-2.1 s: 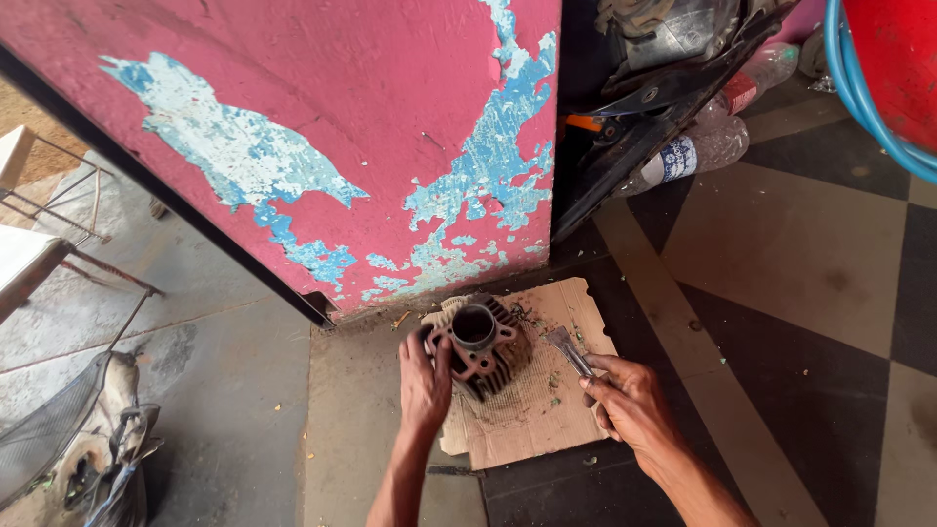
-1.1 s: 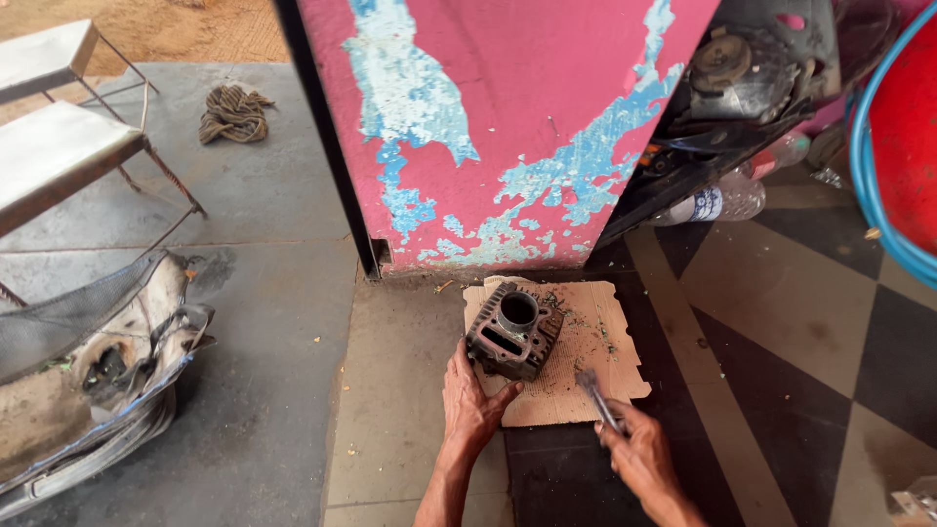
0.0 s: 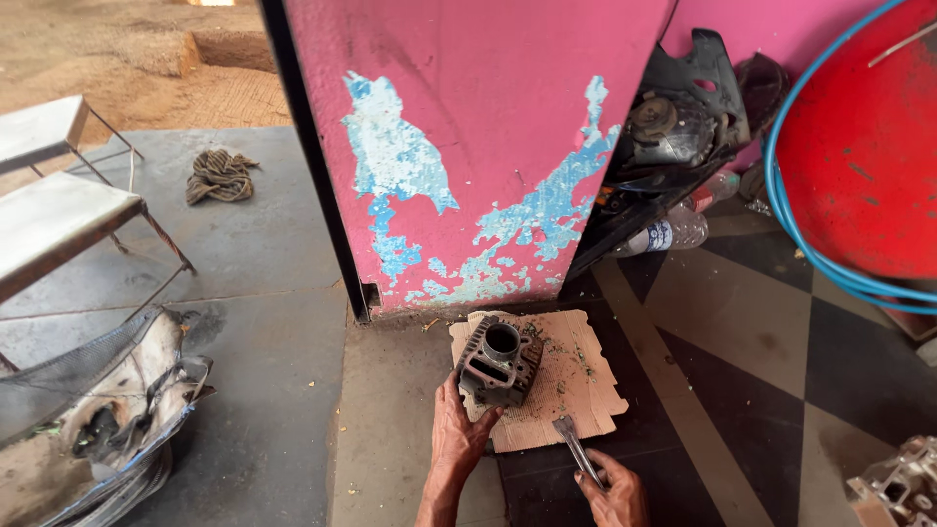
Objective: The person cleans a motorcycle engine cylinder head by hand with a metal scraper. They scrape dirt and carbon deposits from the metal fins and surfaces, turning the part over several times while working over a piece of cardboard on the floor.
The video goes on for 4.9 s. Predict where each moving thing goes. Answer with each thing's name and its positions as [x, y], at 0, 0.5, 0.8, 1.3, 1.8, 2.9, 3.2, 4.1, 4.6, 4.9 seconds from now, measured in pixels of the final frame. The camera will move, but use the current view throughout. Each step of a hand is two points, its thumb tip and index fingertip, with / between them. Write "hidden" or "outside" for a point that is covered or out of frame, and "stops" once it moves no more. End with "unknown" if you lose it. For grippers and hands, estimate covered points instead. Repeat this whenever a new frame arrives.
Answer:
long metal scraper: [578, 449] [574, 439] [577, 439] [577, 429] [596, 435] stops
small flat metal blade: [491, 433] [491, 433] [491, 433] [491, 433] [491, 433] [491, 433] [531, 489] [586, 374] [574, 346] [546, 326]
left hand: [501, 409]/[456, 367] [504, 399]/[451, 360] [536, 391]/[473, 339] [539, 373]/[475, 321] [529, 352]/[477, 334] [515, 394]/[460, 349] [534, 390]/[459, 337] [524, 396]/[465, 334] [509, 398]/[464, 321] [518, 397]/[459, 329]
right hand: [580, 475]/[591, 453] [566, 466]/[581, 442] [571, 472]/[584, 445] [567, 464]/[579, 440] [492, 457]/[486, 435] [514, 504]/[515, 487] [526, 505]/[529, 498] [587, 395]/[583, 390] [561, 350]/[558, 353] [528, 331]/[526, 333]

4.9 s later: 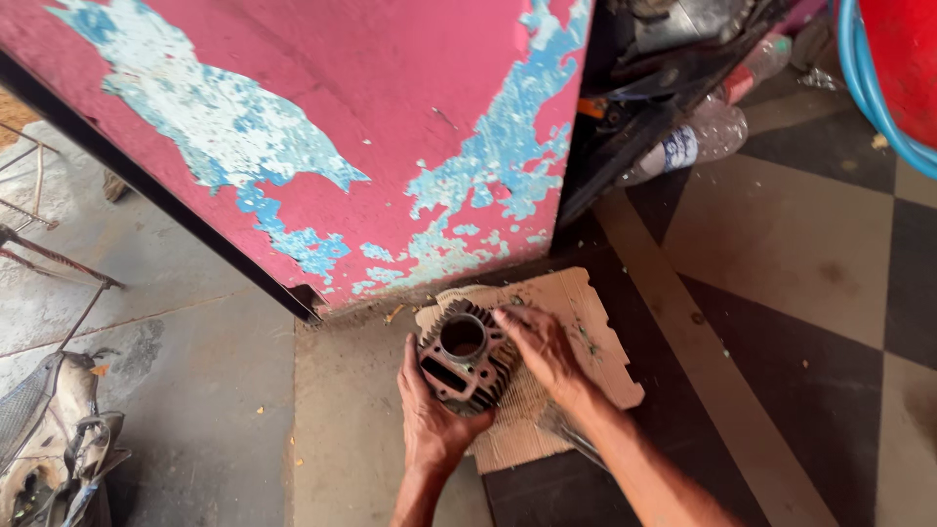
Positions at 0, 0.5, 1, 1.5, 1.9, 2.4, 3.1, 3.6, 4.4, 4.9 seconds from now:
finned engine cylinder: [467, 356] [486, 359] [466, 318] [474, 318] [480, 343] [476, 342] [470, 348] [478, 340] stops
small flat metal blade: [515, 316] [526, 315] [509, 287] [522, 297] [532, 304] [544, 313] [484, 288] [589, 342] [533, 349] [523, 344]
left hand: [492, 408]/[403, 336] [517, 400]/[445, 331] [445, 335]/[422, 307] [482, 360]/[440, 292] [483, 386]/[447, 313] [491, 362]/[435, 305] [475, 354]/[433, 325] [489, 379]/[440, 317] [451, 313]/[444, 324] [454, 313]/[447, 321]
right hand: [499, 317]/[502, 313] [499, 316]/[505, 316] [498, 293]/[509, 273] [521, 298]/[518, 295] [542, 340]/[537, 334] [551, 317]/[547, 297] [501, 295]/[507, 285] [609, 357]/[598, 352] [549, 366]/[540, 348] [545, 369]/[533, 345]

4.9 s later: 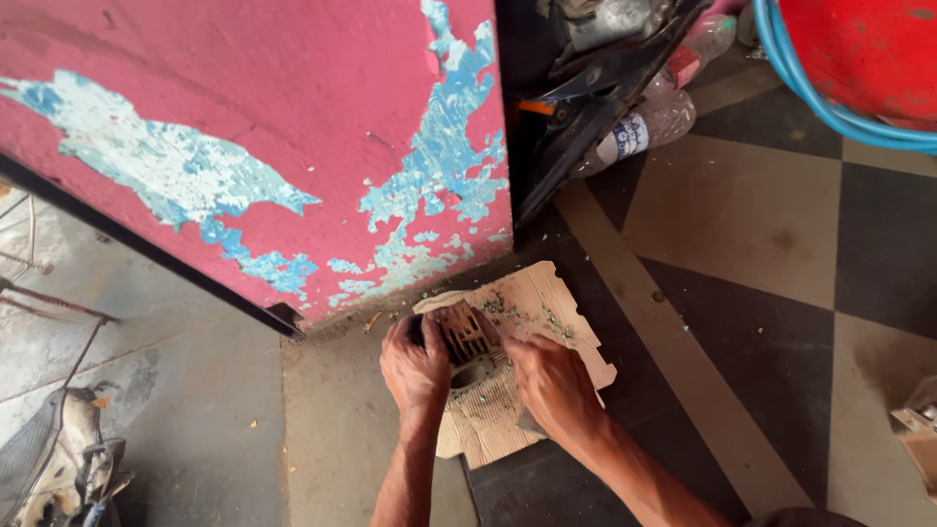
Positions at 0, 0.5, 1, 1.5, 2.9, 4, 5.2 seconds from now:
small flat metal blade: [498, 337] [487, 314] [485, 314] [503, 337] [497, 331] [504, 336] [512, 343]
left hand: [429, 312]/[425, 321] [426, 314]/[424, 323] [425, 316]/[424, 322] [428, 311]/[425, 316] [485, 367]/[428, 302] [503, 373]/[479, 295] [440, 319]/[436, 312]
right hand: [522, 358]/[509, 336] [504, 332]/[492, 319] [502, 328]/[489, 311] [520, 350]/[510, 335] [513, 351]/[508, 341] [525, 362]/[505, 333] [535, 361]/[526, 344]

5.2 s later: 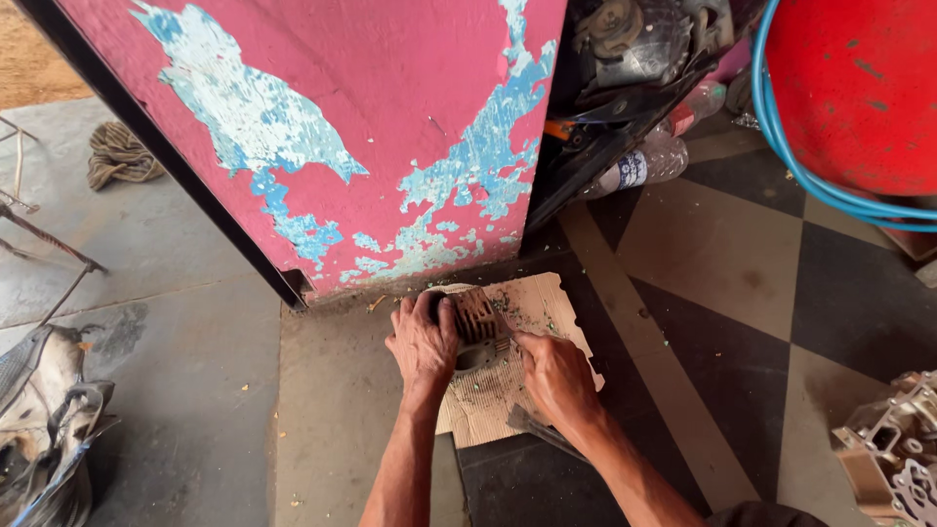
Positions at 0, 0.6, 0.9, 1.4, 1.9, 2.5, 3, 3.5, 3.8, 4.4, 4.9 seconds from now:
small flat metal blade: [507, 334] [502, 315] [504, 311] [498, 296] [501, 306] [513, 313] [542, 327] [540, 321] [514, 305] [467, 311] [455, 300]
right hand: [527, 352]/[520, 336] [518, 329]/[511, 325] [522, 329]/[516, 321] [509, 316]/[502, 298] [518, 326]/[505, 313] [522, 338]/[516, 323] [541, 341]/[526, 328] [541, 332]/[530, 320] [522, 321]/[514, 315] [503, 318]/[499, 305] [505, 315]/[496, 295]

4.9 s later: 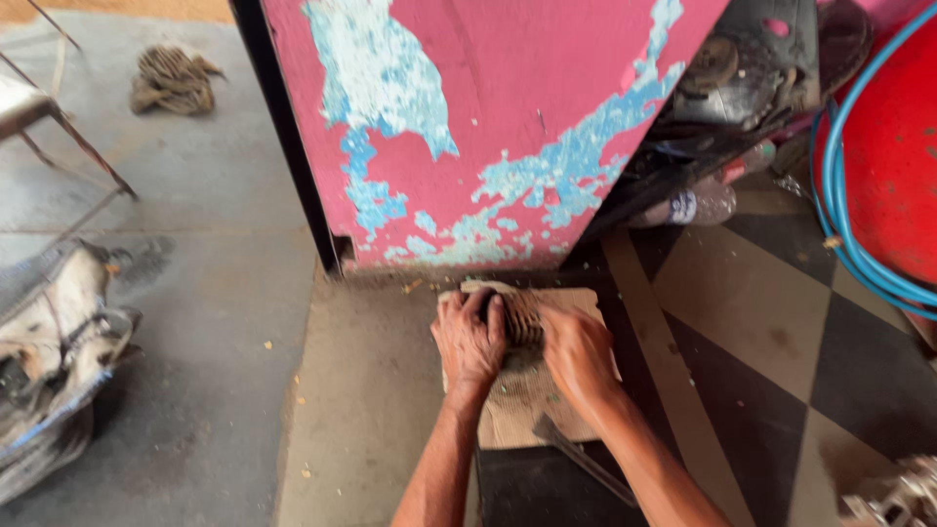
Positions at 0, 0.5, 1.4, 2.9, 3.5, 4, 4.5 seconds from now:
long metal scraper: [586, 461] [586, 461] [603, 351] [564, 327] [551, 315] [562, 313] [574, 304]
small flat metal blade: [534, 305] [574, 383] stops
right hand: [553, 328]/[546, 306] [581, 384]/[582, 371] [609, 384]/[609, 356] [586, 347]/[569, 320] [566, 330]/[554, 304] [576, 326]/[559, 308] [590, 315]/[577, 295]

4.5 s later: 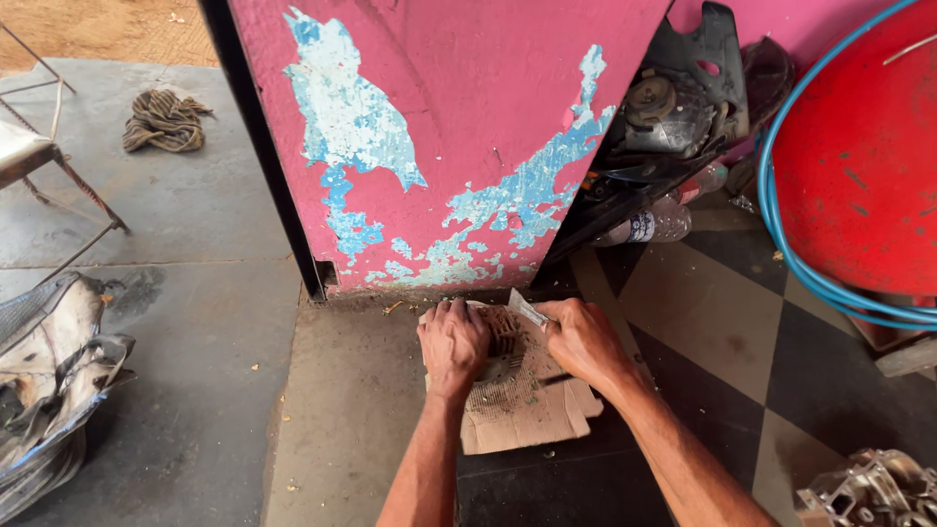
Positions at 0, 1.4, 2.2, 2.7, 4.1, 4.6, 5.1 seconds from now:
long metal scraper: [536, 316] [528, 324] [526, 318] [524, 314] [524, 291] [504, 317] [531, 326]
right hand: [552, 326]/[541, 308] [535, 330]/[525, 310] [533, 354]/[525, 344] [535, 316]/[518, 300] [524, 290]/[511, 289] [517, 346]/[511, 323] [547, 339]/[538, 321]

